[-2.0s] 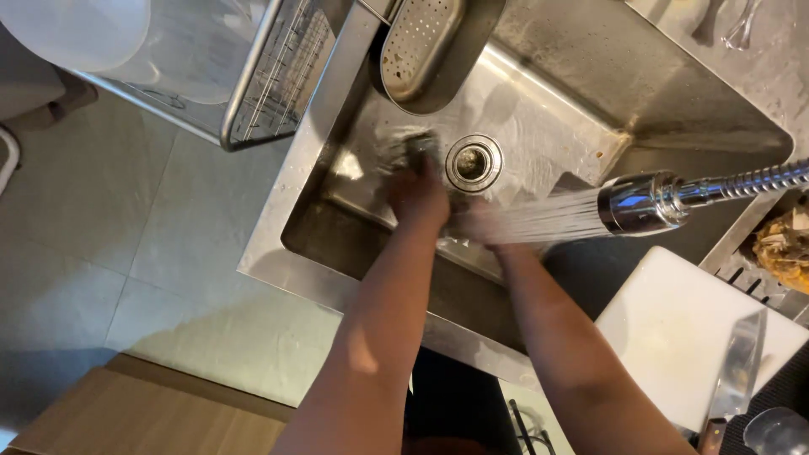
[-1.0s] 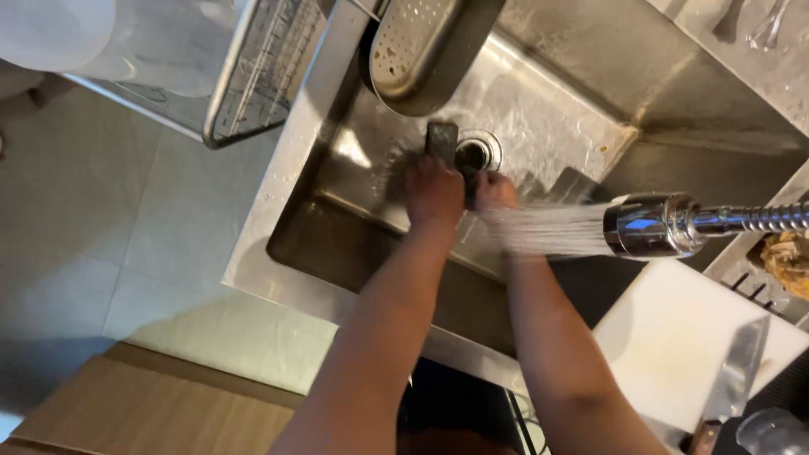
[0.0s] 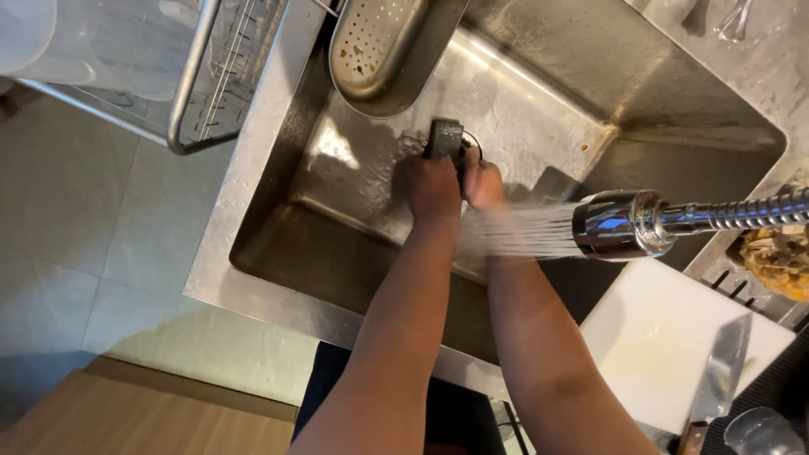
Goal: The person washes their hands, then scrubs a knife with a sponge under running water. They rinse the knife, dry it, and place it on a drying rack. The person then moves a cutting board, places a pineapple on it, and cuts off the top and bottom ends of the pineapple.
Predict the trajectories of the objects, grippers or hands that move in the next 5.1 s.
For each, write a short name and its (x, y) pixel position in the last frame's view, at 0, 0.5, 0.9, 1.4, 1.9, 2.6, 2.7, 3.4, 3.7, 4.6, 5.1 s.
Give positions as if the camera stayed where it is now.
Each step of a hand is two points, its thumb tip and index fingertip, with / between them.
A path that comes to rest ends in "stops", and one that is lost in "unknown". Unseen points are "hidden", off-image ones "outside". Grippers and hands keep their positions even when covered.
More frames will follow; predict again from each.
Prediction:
dark gray rectangular sharpening stone: (440, 167) (442, 170) (438, 172) (442, 173) (422, 172) (439, 149) (439, 139) (444, 152) (444, 150) (429, 136) (424, 150)
steel wool scrubber: (465, 171) (478, 180) (470, 197) (457, 191) (444, 166) (462, 109) (463, 101) (461, 132) (456, 135) (436, 134) (431, 157)
left hand: (442, 167)/(440, 176) (432, 160)/(424, 161) (449, 182)/(418, 150) (386, 176)/(376, 169) (381, 173)/(380, 172) (382, 185)/(377, 173) (386, 190)/(377, 172) (419, 207)/(391, 185) (406, 194)/(394, 183) (391, 170)/(380, 168) (390, 180)/(382, 176)
right hand: (472, 149)/(467, 171) (491, 167)/(491, 181) (490, 180)/(487, 188) (463, 169)/(460, 177) (449, 154)/(452, 158) (432, 130)/(452, 111) (438, 125)/(456, 116) (444, 141)/(463, 131) (437, 152)/(449, 149) (427, 144)/(440, 135) (426, 153)/(431, 152)

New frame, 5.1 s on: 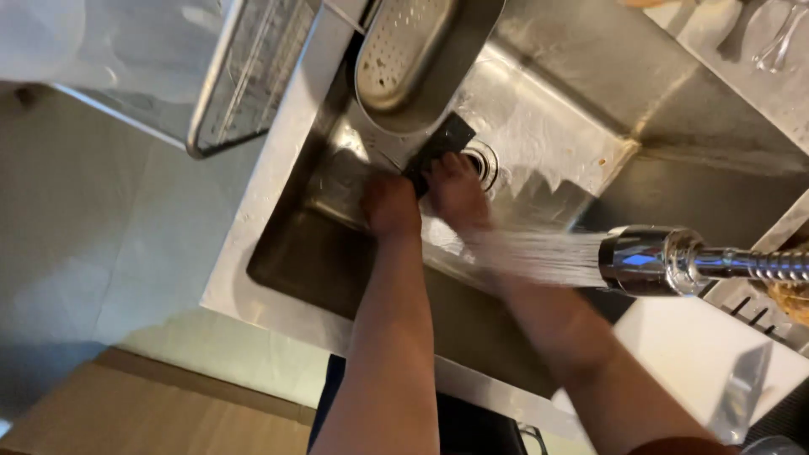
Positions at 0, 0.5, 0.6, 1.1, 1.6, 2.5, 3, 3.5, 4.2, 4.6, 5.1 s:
dark gray rectangular sharpening stone: (431, 157) (442, 174) (457, 178) (468, 180) (472, 185) (443, 176) (446, 189) (452, 184) (421, 176) (444, 144) (443, 144)
steel wool scrubber: (439, 164) (473, 169) (499, 189) (515, 180) (515, 185) (447, 176) (467, 175) (514, 200) (483, 216) (501, 186) (496, 152)
left hand: (397, 187)/(390, 183) (407, 189)/(403, 190) (422, 191)/(415, 191) (476, 144)/(483, 131) (486, 147)/(493, 131) (410, 168)/(403, 161) (412, 174)/(406, 170) (419, 154)/(403, 157) (445, 163)/(438, 160) (426, 150)/(424, 133) (422, 135)/(417, 125)
right hand: (433, 160)/(439, 159) (464, 171)/(475, 168) (491, 171)/(505, 171) (516, 181)/(525, 187) (513, 186)/(533, 196) (436, 193)/(437, 185) (460, 184)/(467, 181) (522, 187)/(536, 171) (507, 175)/(511, 183) (511, 180)/(511, 186) (491, 138)/(493, 147)

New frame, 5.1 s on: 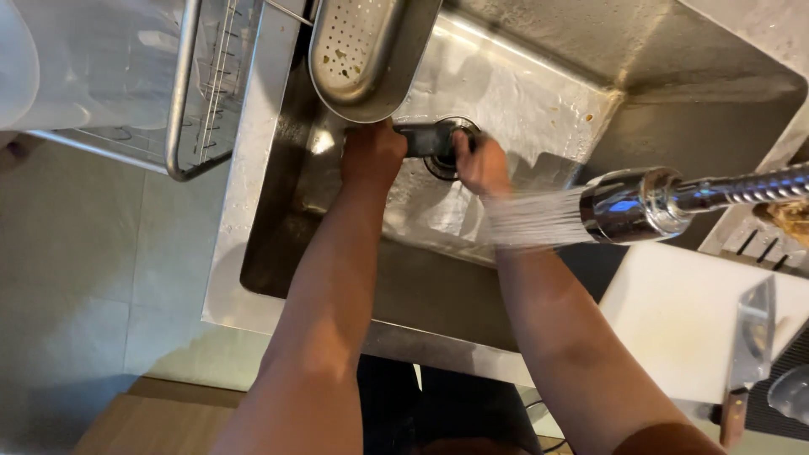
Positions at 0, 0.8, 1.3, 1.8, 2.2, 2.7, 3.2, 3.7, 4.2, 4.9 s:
dark gray rectangular sharpening stone: (411, 140) (407, 155) (392, 194) (385, 190) (395, 194) (387, 194) (390, 188) (407, 179) (419, 166) (410, 170)
steel wool scrubber: (465, 143) (467, 177) (423, 181) (398, 172) (394, 143) (433, 206) (421, 229) (445, 155) (432, 181) (433, 197)
left hand: (388, 134)/(384, 124) (390, 139)/(388, 138) (390, 133)/(381, 134) (363, 134)/(355, 117) (373, 171)/(354, 121) (366, 179)/(367, 108) (390, 150)/(384, 151) (386, 193)/(422, 142) (400, 165)/(425, 138) (425, 170)/(424, 159)
right hand: (458, 130)/(463, 138) (465, 145)/(471, 168) (417, 183)/(421, 179) (400, 178)/(389, 174) (383, 141)/(381, 142) (434, 197)/(435, 201) (426, 207)/(425, 215) (445, 144)/(444, 156) (430, 174)/(434, 180) (436, 181)/(428, 179)

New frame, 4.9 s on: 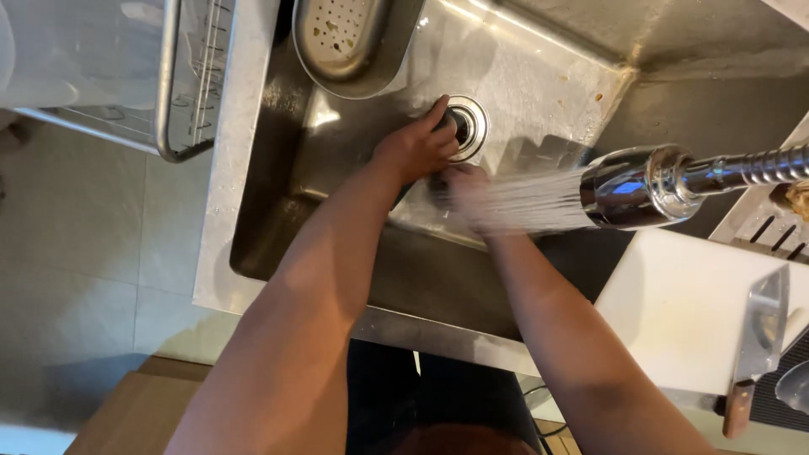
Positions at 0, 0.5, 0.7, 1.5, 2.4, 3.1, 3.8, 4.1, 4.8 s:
dark gray rectangular sharpening stone: (421, 158) (423, 154) (418, 157) (406, 139) (391, 133) (407, 133) (400, 136) (417, 139) (415, 140)
steel wool scrubber: (444, 186) (468, 184) (466, 190) (457, 200) (455, 173) (466, 157) (441, 141) (398, 117) (391, 116)
left hand: (436, 158)/(435, 146) (430, 166)/(435, 152) (425, 162)/(429, 146) (400, 156)/(411, 149) (413, 155)/(391, 106) (392, 120)/(391, 119) (368, 111)/(369, 109) (363, 106)/(363, 108) (353, 103)/(355, 105)
right hand: (447, 169)/(439, 168) (475, 177)/(468, 179) (472, 166)/(458, 174) (465, 172)/(452, 178) (486, 146)/(476, 149) (470, 146)/(471, 147) (436, 154)/(440, 141) (395, 145)/(391, 126) (392, 153)/(394, 119)

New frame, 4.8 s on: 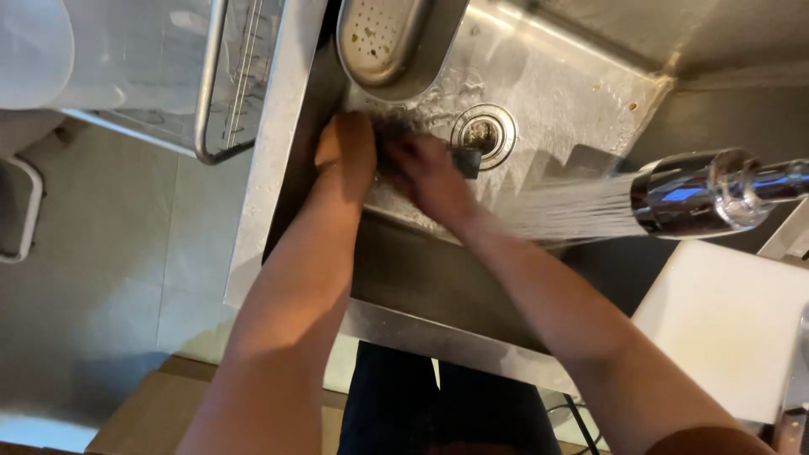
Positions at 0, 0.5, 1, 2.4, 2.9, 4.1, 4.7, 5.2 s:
dark gray rectangular sharpening stone: (420, 157) (417, 157) (418, 156) (476, 200) (462, 181) (466, 170) (471, 154) (479, 183)
steel wool scrubber: (394, 135) (367, 141) hidden (544, 234) (502, 231) (495, 160) (469, 171) (484, 236)
left hand: (358, 120)/(360, 121) (348, 131)/(347, 126) (349, 138)/(348, 118) (458, 217)/(489, 174) (455, 211)/(454, 157) (436, 190)/(437, 158) (449, 189)/(446, 187) (476, 218)/(455, 199)
right hand: (395, 172)/(397, 139) (370, 166)/(371, 144) (411, 181)/(398, 161) (549, 225)/(549, 230) (503, 225)/(507, 212) (494, 173)/(491, 166) (498, 162)/(477, 153) (540, 247)/(539, 240)

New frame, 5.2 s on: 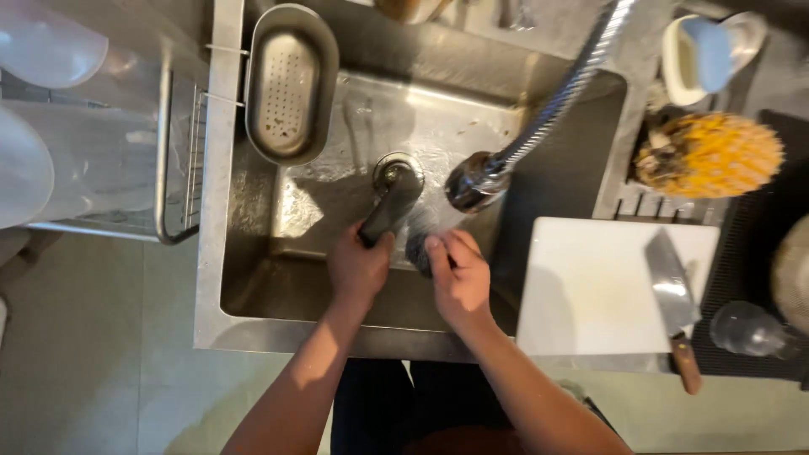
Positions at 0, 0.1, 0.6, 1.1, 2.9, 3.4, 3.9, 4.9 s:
dark gray rectangular sharpening stone: (391, 209) (408, 213) (395, 246) (324, 346) hidden hidden (538, 241) (779, 224)
steel wool scrubber: (425, 250) (445, 241) outside stops
white plastic cutting board: (616, 287) (616, 287) (616, 287) (616, 287) (639, 285) (721, 376) outside hidden
cleaver knife with wooden handle: (673, 298) (673, 298) hidden hidden (690, 307) outside outside hidden
chrome faucet lever: (518, 13) (518, 13) (518, 13) outside outside stops
left hand: (394, 234)/(379, 225) (403, 239)/(387, 225) (390, 276)/(361, 249) (296, 434)/(293, 403) unknown
right hand: (437, 241)/(437, 237) (463, 228)/(462, 216) (551, 38)/(544, 40) (571, 8)/(557, 47) (675, 350)/(659, 363) (802, 446)/(793, 438) outside unknown

